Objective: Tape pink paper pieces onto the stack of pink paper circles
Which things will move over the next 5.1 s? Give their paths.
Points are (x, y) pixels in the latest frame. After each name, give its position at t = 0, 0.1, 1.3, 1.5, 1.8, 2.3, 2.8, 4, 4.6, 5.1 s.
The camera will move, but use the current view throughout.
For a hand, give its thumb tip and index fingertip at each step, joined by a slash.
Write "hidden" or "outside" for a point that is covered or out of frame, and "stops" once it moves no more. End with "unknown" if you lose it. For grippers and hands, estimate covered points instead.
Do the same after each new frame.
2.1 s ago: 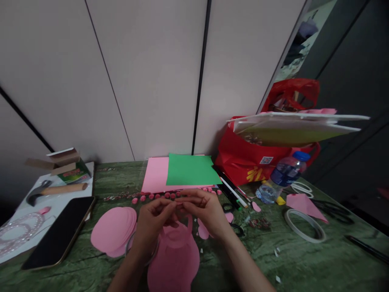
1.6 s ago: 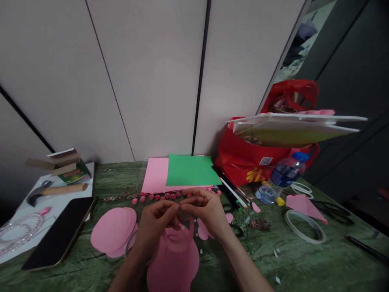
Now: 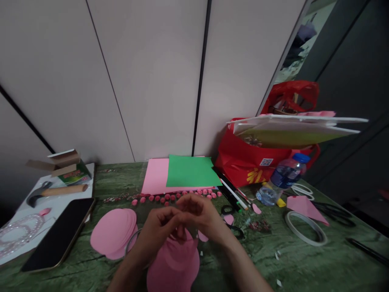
pink spiral paper strip: (182, 233) (179, 226) (187, 212) (189, 214) (189, 218) (182, 219) (182, 221) (179, 212) (182, 212) (187, 211)
left hand: (185, 216)/(185, 231) (181, 209)/(180, 226) (180, 207)/(183, 218) (180, 207)/(183, 216) (180, 208)/(184, 215) (180, 206)/(182, 214) (180, 207)/(182, 216) (180, 206)/(181, 207) (179, 205)/(180, 210) (188, 222)/(187, 212)
right hand: (177, 221)/(177, 209) (179, 210)/(177, 207) (186, 200)/(187, 197) (184, 202)/(188, 200) (183, 206)/(188, 203) (186, 202)/(185, 198) (184, 207)/(188, 203) (186, 202)/(185, 198) (188, 202)/(190, 199) (193, 197)/(192, 193)

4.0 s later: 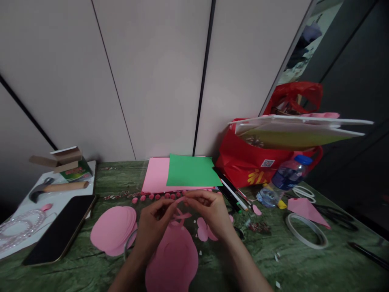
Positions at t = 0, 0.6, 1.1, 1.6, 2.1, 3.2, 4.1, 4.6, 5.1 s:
pink spiral paper strip: (179, 211) (182, 210) (186, 210) (191, 204) (184, 208) (183, 218) (183, 219) (184, 221) (186, 223)
left hand: (179, 205)/(180, 206) (179, 203)/(180, 209) (187, 221)/(187, 211) (178, 210)/(176, 209) (180, 206)/(183, 215) (178, 202)/(182, 221) (181, 205)/(183, 216) (180, 206)/(183, 211) (183, 207)/(186, 210)
right hand: (186, 201)/(185, 197) (188, 200)/(190, 198) (193, 196)/(192, 192) (207, 190)/(208, 186) (189, 201)/(194, 198) (189, 199)/(187, 195) (189, 201)/(187, 196) (189, 203)/(185, 197) (187, 207)/(188, 203)

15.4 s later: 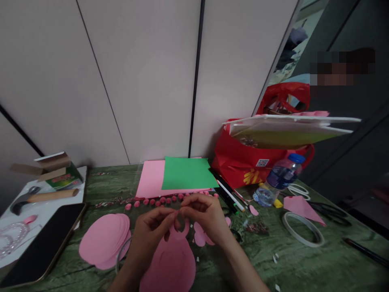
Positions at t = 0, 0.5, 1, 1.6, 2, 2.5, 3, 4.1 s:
pink spiral paper strip: (179, 221) (178, 219) (178, 220) (177, 219) (175, 216) (175, 216) (169, 210) (176, 211)
left hand: (177, 214)/(179, 220) (177, 215)/(180, 215) (177, 215)/(178, 217) (177, 215)/(178, 219) (175, 213)/(176, 213) (176, 214)/(178, 222) (169, 207)/(172, 211) (178, 216)/(174, 204)
right hand: (180, 211)/(183, 206) (179, 213)/(181, 207) (179, 213)/(182, 208) (178, 215)/(181, 210) (179, 215)/(177, 208) (176, 218)/(179, 211) (169, 225)/(175, 210) (180, 209)/(181, 202)

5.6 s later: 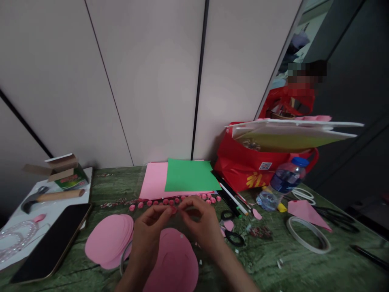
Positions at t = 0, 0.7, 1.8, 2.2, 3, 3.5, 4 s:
left hand: (174, 209)/(173, 210) (174, 213)/(173, 205) (177, 214)/(177, 209) (178, 215)/(177, 208) (178, 215)/(178, 209) (178, 217)/(177, 203) (177, 215)/(174, 202)

